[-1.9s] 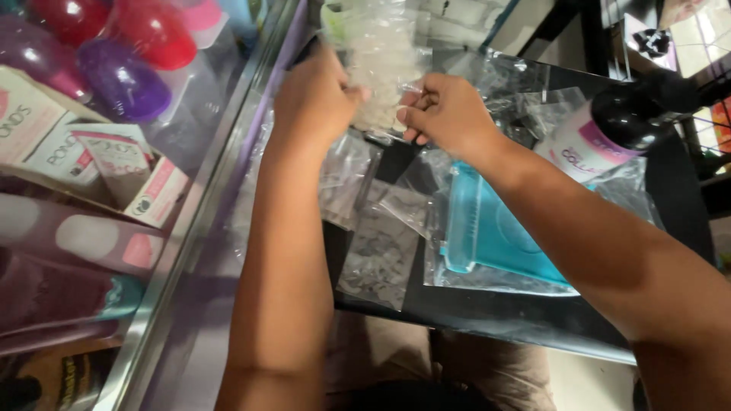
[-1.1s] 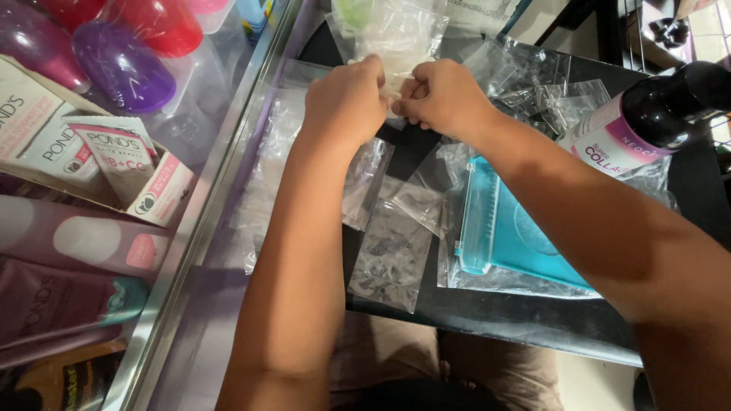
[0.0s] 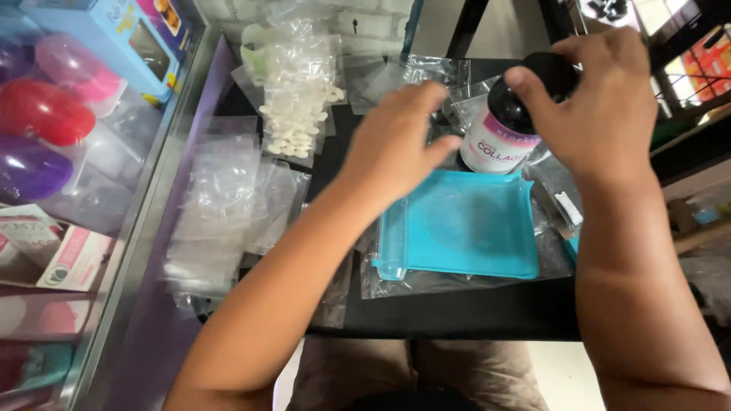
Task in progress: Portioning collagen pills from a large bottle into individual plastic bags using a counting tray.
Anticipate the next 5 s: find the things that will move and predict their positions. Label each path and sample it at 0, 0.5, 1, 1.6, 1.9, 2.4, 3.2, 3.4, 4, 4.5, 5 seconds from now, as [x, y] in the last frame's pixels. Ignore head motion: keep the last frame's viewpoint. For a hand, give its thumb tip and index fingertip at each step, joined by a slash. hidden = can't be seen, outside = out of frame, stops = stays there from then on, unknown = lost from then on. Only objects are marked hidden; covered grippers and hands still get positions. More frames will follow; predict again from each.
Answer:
dark collagen bottle with pink and white label: [509, 123] [504, 125] [503, 127] [505, 122] [526, 133] [541, 143] [495, 113] [492, 107] [492, 101] [493, 104] [495, 107]
black screw cap: [548, 78] [542, 100] [543, 99] [567, 81] [628, 101] hidden hidden hidden hidden hidden hidden
left hand: [456, 143]/[441, 95] [530, 162]/[526, 65] [529, 152]/[526, 65] [538, 156]/[531, 61] [549, 165]/[558, 72] [549, 180]/[590, 89] [490, 158]/[548, 103] [508, 135]/[530, 105] [506, 148]/[493, 65] [502, 155]/[493, 64] [503, 158]/[494, 64]
right hand: [523, 83]/[567, 54] [533, 108]/[571, 62] [542, 125]/[560, 64] [574, 107]/[590, 53] [639, 100]/[655, 68] [563, 183]/[563, 156] [547, 112]/[540, 79] [541, 117]/[545, 71] [531, 125]/[554, 63] [523, 133]/[554, 68] [525, 135]/[556, 67]

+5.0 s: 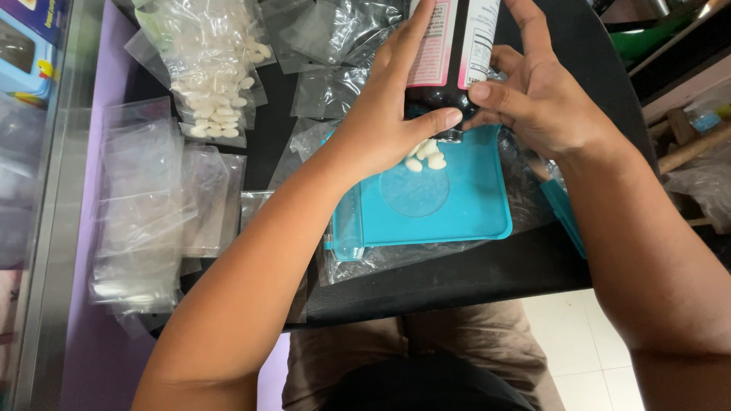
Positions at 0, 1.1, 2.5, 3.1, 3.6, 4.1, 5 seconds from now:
dark collagen bottle with pink and white label: [451, 55] [454, 51] [476, 86] [491, 70] [494, 65] [493, 68] [495, 78]
black screw cap: hidden hidden hidden [566, 81] [611, 10] [544, 12] [533, 19]
left hand: [457, 123]/[424, 7] [466, 114]/[429, 13] [479, 157]/[482, 16] [517, 114]/outside [525, 90]/[492, 1] [529, 95]/outside [529, 93]/outside
right hand: [478, 93]/outside [488, 85]/outside [529, 122]/[533, 65] [527, 103]/[549, 53] [615, 13]/outside [541, 38]/outside [551, 38]/[494, 25]

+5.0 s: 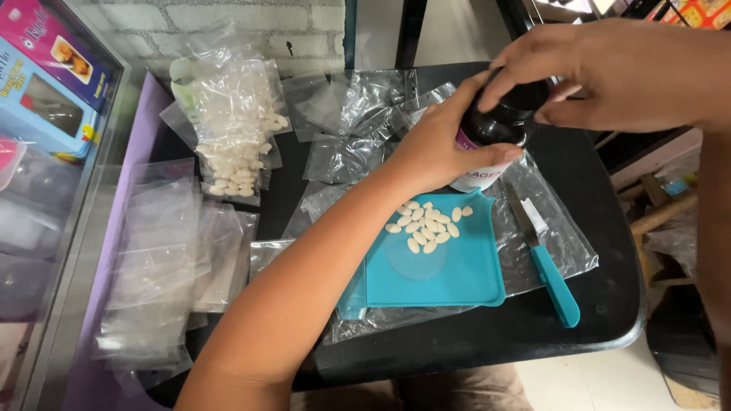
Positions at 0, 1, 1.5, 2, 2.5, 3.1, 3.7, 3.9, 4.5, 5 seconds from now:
metal spatula with teal handle: [539, 253] [539, 253] [539, 253] [539, 253] [571, 264] [643, 282] [493, 263] [458, 300] [452, 320] [438, 322]
left hand: [519, 162]/[500, 71] [532, 163]/[500, 75] [538, 161]/[490, 26] [581, 249]/[642, 195] [584, 258]/[589, 254] [704, 257]/[689, 240] [424, 190]/[413, 178] [395, 219]/[388, 200] [362, 218]/[362, 188] [366, 217]/[350, 177]
right hand: [536, 116]/[486, 103] [517, 121]/[507, 54] [506, 136]/[511, 50] [617, 221]/[637, 202] [563, 277]/[584, 252] [640, 312]/[674, 297] [509, 290]/[526, 294] [464, 337]/[493, 327] [451, 359]/[473, 361] [434, 357]/[454, 358]

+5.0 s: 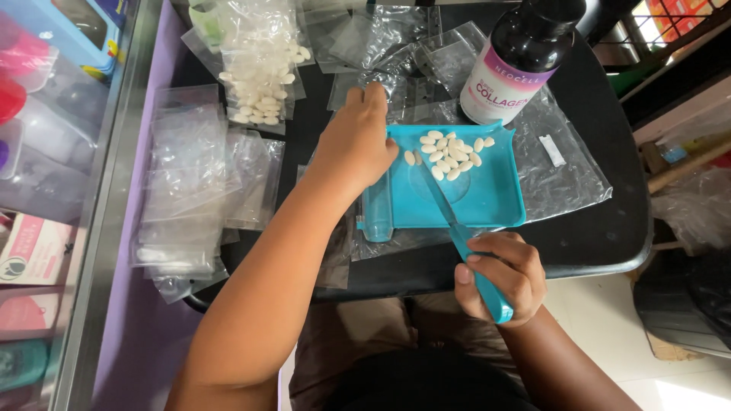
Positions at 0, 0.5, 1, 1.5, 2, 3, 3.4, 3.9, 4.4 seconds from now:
metal spatula with teal handle: [459, 234] [451, 235] [441, 237] [471, 232] [446, 232] [436, 219] [461, 239] [471, 256] [429, 250]
left hand: [389, 144]/[376, 100] [387, 135]/[384, 131] [366, 127]/[362, 114] [377, 122]/[368, 114] [381, 120]/[371, 113] [403, 113]/[395, 128] [401, 109]/[398, 112] [398, 110]/[395, 110] [399, 116]/[397, 114]
right hand: [456, 261]/[478, 256] [452, 265]/[471, 259] [444, 266]/[459, 261] [468, 259]/[486, 260] [444, 256]/[453, 258] [439, 244]/[444, 235] [460, 268]/[469, 267] [472, 290]/[484, 295] [433, 285]/[437, 286]

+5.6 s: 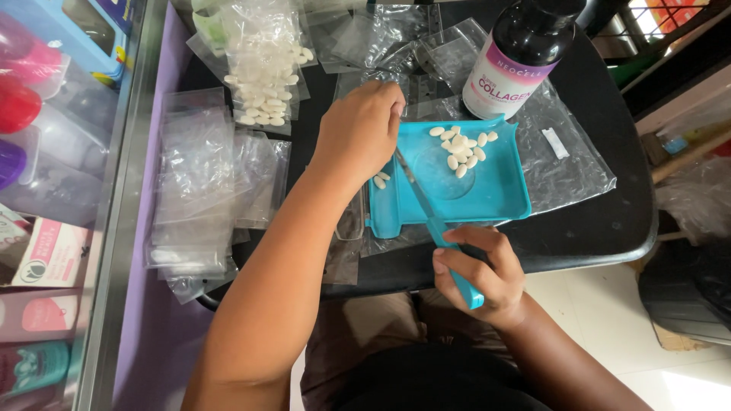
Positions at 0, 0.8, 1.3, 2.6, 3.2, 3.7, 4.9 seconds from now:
metal spatula with teal handle: [435, 227] [461, 215] [428, 227] [460, 255] [484, 259] [438, 254] [437, 246]
right hand: [438, 255]/[442, 253] [461, 237]/[466, 233] [431, 258]/[431, 250] [454, 292]/[465, 291] [478, 290]/[492, 291] [435, 288]/[444, 285] [436, 277]/[445, 277]

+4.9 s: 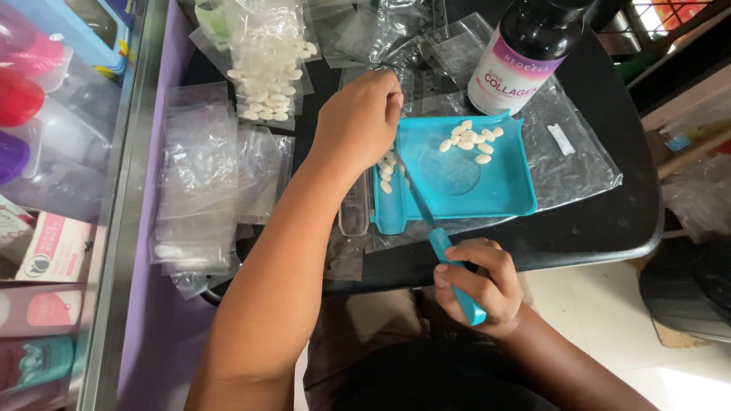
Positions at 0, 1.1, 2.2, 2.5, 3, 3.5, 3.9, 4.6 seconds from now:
metal spatula with teal handle: [439, 237] [455, 244] [465, 182] [506, 164] [510, 162] [508, 161] [594, 172] hidden
left hand: [394, 100]/[390, 99] [395, 102]/[391, 101] [337, 142]/[341, 111] [339, 138]/[342, 106] [379, 119]/[373, 115] [409, 123]/[409, 96] [485, 125]/[497, 103] [593, 170]/[610, 153]
right hand: [438, 268]/[447, 268] [452, 273]/[463, 274] [468, 221]/[455, 212] [501, 212]/[484, 194] [499, 202]/[489, 186] [504, 206]/[487, 186] [565, 209]/[564, 202] [573, 167]/[585, 135]

